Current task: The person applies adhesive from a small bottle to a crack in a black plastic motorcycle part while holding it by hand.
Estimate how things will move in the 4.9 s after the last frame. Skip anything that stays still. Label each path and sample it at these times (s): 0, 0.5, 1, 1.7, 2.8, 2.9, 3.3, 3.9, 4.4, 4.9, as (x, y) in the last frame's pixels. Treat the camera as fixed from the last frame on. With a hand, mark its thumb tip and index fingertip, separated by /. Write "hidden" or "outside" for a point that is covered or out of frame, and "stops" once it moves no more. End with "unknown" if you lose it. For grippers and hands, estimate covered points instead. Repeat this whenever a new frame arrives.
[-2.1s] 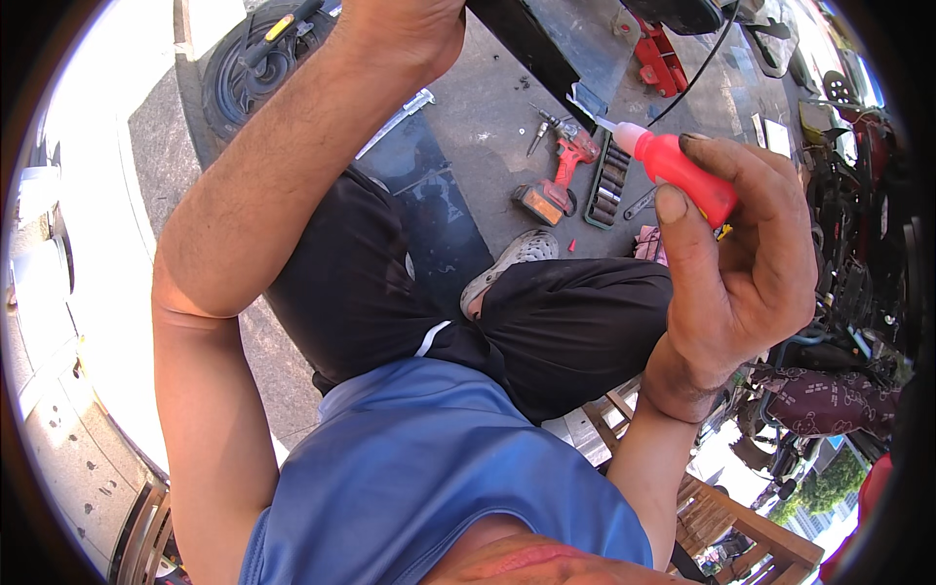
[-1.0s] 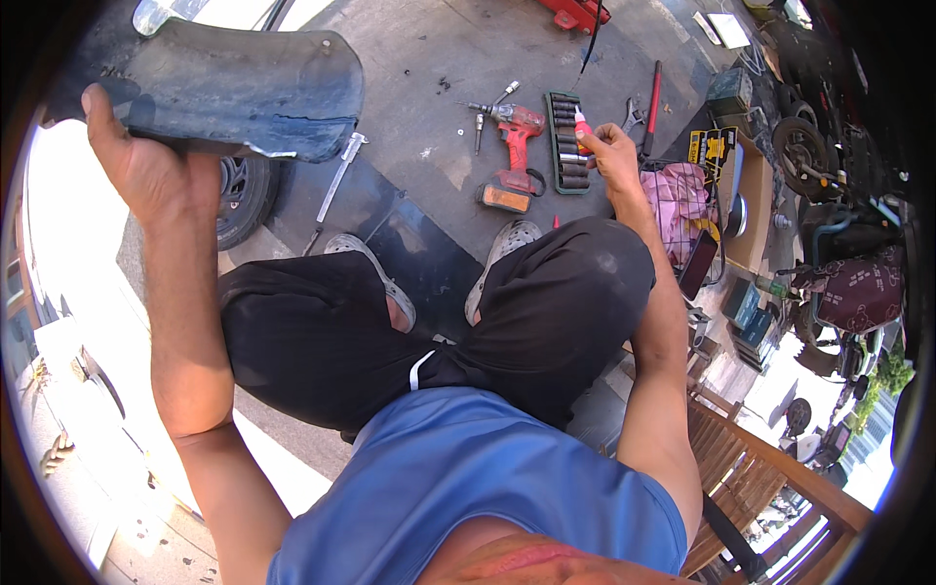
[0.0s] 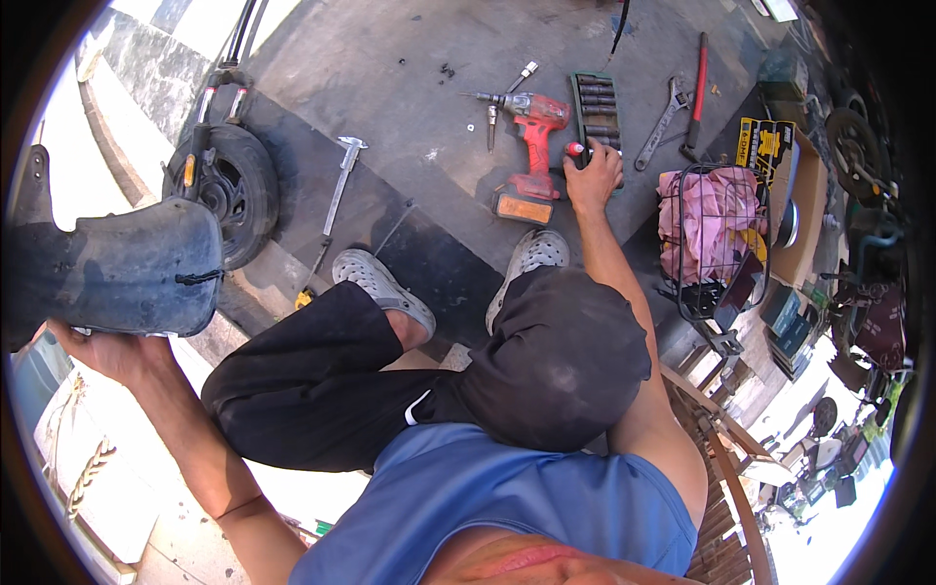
black plastic motorcycle fender: (102, 271) (115, 298) (127, 312) (146, 305) (239, 265) (242, 271) (245, 277) (242, 292) (252, 284) (248, 295)
small black plastic fragment with a hole: (408, 205) (408, 205) (406, 200) (369, 453) (254, 554) (261, 537) (256, 551) (255, 543) (261, 539) (257, 535)
left hand: (53, 306)/(67, 255) (43, 341)/(48, 294) (50, 366)/(48, 319) unknown
right hand: (571, 157)/(590, 141) (481, 137)/(479, 116) (419, 206)/(413, 201) (595, 229)/(562, 82) (369, 419)/(324, 390) (382, 405)/(339, 370) (366, 416)/(323, 397) (365, 414)/(318, 391) (372, 421)/(338, 383) (367, 410)/(320, 388)

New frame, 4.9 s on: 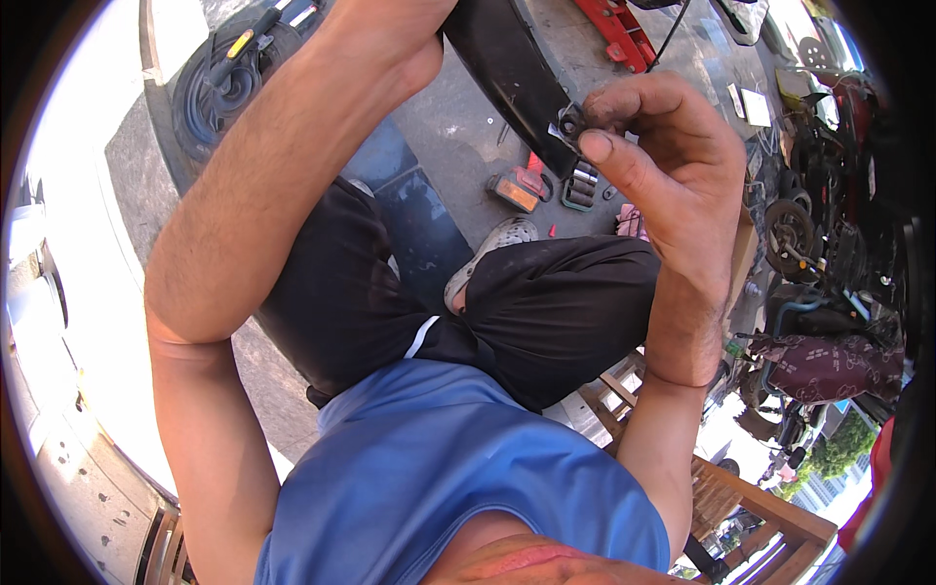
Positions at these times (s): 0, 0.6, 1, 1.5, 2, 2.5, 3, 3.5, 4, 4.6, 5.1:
small black plastic fragment with a hole: (572, 121) (581, 121) (578, 121) (600, 105) (601, 112) (603, 107) (585, 112) (574, 112) stops
right hand: (583, 140)/(590, 100) (592, 142)/(608, 103) (590, 135)/(597, 81) (604, 124)/(617, 70) (607, 138)/(624, 114) (604, 139)/(620, 110) (583, 131)/(604, 91) (577, 132)/(601, 112) (573, 135)/(596, 110) (587, 139)/(603, 109) (581, 141)/(598, 107)

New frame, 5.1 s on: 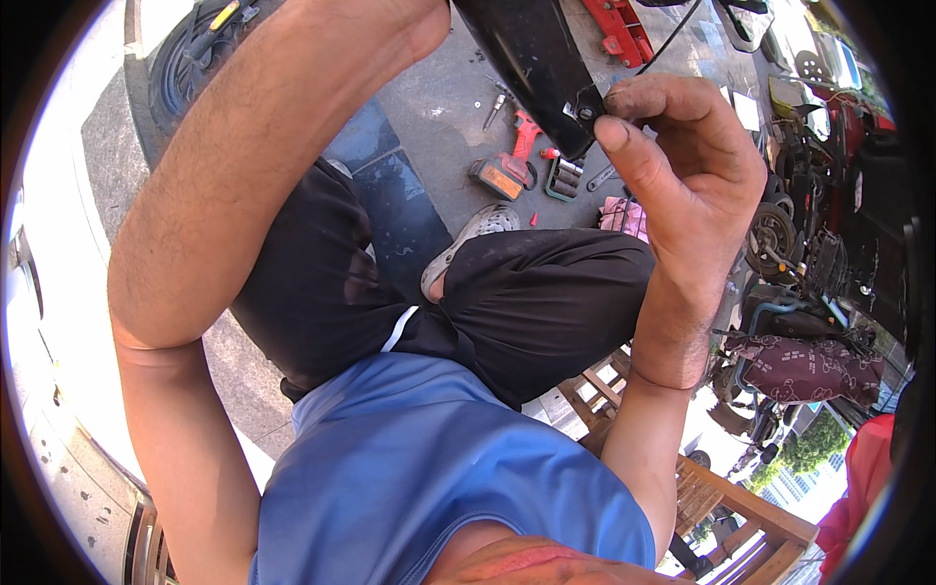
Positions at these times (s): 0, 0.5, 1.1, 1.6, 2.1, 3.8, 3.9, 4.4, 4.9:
black plastic motorcycle fender: (524, 47) (523, 44) (532, 44) (532, 42) (527, 43) (520, 38) (521, 38) (519, 38) outside
right hand: (596, 134)/(619, 100) (594, 134)/(615, 97) (618, 127)/(630, 90) (619, 128)/(627, 86) (617, 125)/(627, 89) (609, 118)/(615, 83) (607, 118)/(613, 83) (603, 116)/(609, 80) (601, 117)/(604, 85)

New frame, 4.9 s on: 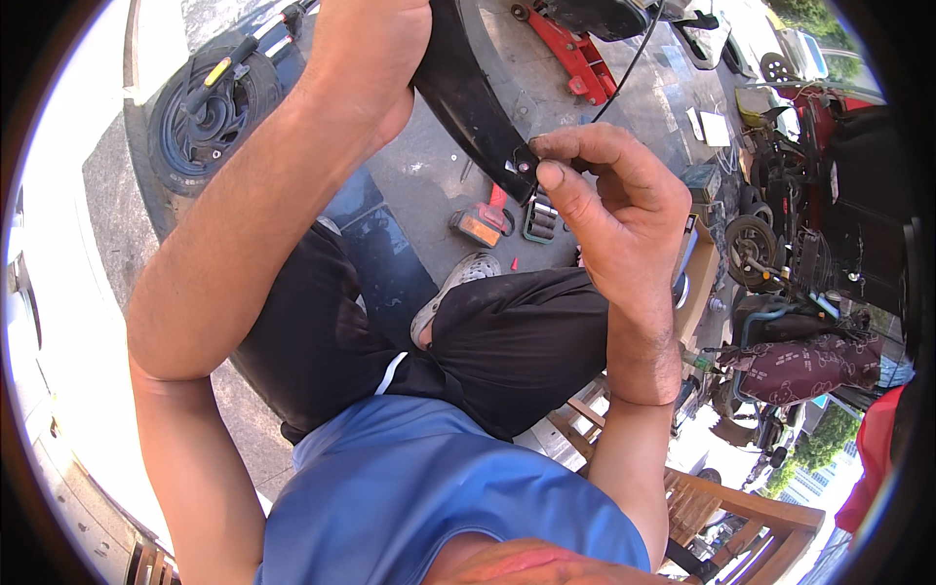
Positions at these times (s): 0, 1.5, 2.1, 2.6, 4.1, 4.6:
black plastic motorcycle fender: (456, 80) outside outside (243, 22) (383, 118) (384, 125)
small red glue bottle: (544, 209) (544, 209) (544, 209) (527, 202) (578, 70) (567, 72)
small black plastic fragment with a hole: (524, 162) (549, 99) (476, 32) (365, 9) hidden hidden
left hand: outside outside outside (163, 12)/(201, 7) (275, 20)/(335, 36) (291, 10)/(335, 45)
right hand: (544, 172)/(543, 143) (560, 167)/(670, 61) (607, 245)/(620, 242) (511, 205)/(529, 197) (535, 96)/(574, 31) (529, 92)/(558, 33)

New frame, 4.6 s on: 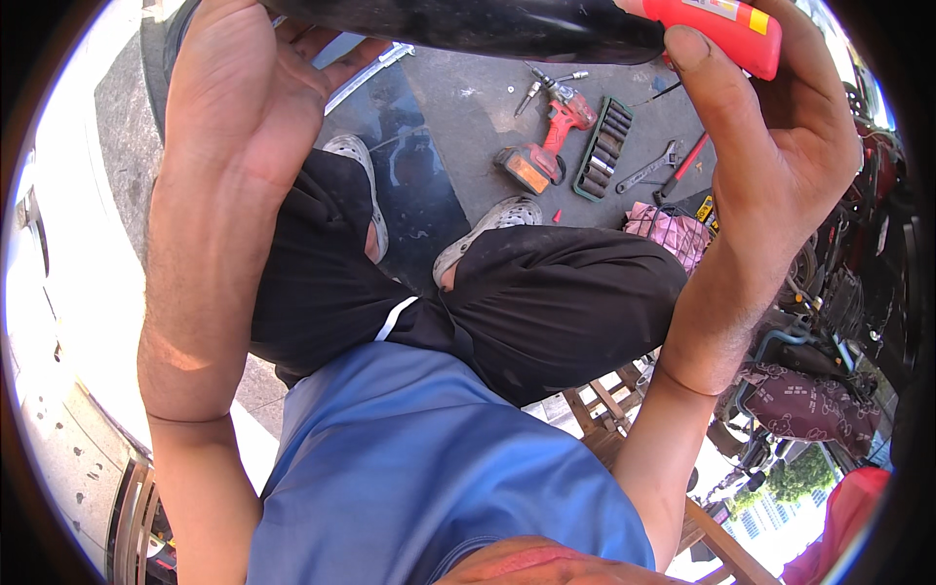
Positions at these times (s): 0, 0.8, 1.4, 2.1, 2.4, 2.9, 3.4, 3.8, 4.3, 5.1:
black plastic motorcycle fender: (439, 23) (446, 23) (446, 21) (450, 21) (448, 19) (453, 19) (454, 17) (453, 15) (454, 12) (453, 7)
small red glue bottle: (709, 23) (718, 30) (723, 32) (727, 35) (728, 36) (734, 41) (743, 45) (747, 46) (749, 49) (756, 51)
right hand: (676, 27)/outside (685, 28)/outside (689, 22)/outside (703, 17)/outside (693, 23)/outside (709, 38)/outside (700, 47)/outside (708, 54)/(755, 4) (753, 50)/outside (729, 52)/(773, 10)

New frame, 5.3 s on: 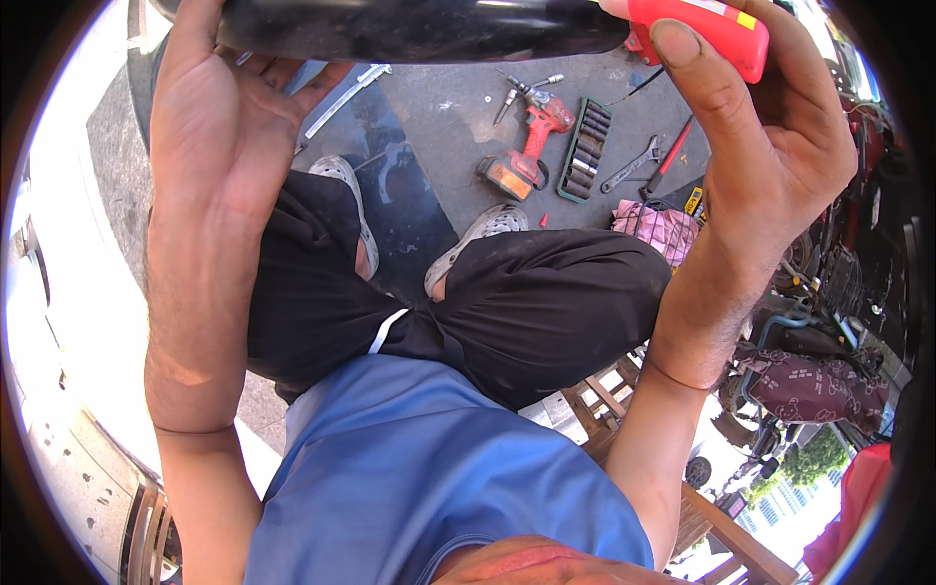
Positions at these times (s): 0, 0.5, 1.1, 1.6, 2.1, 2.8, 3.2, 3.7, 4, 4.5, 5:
small red glue bottle: (695, 26) (696, 29) (700, 26) (706, 24) (697, 16) (697, 13) (696, 17) (697, 18) (701, 21) (714, 24) (731, 25)
small black plastic fragment with a hole: hidden hidden hidden outside (590, 0) (593, 4) (587, 1) outside outside stops
right hand: (666, 28)/outside (657, 16)/outside (658, 6)/outside (663, 6)/outside (677, 1)/outside outside outside (659, 15)/outside (677, 7)/outside (661, 5)/outside (717, 14)/outside

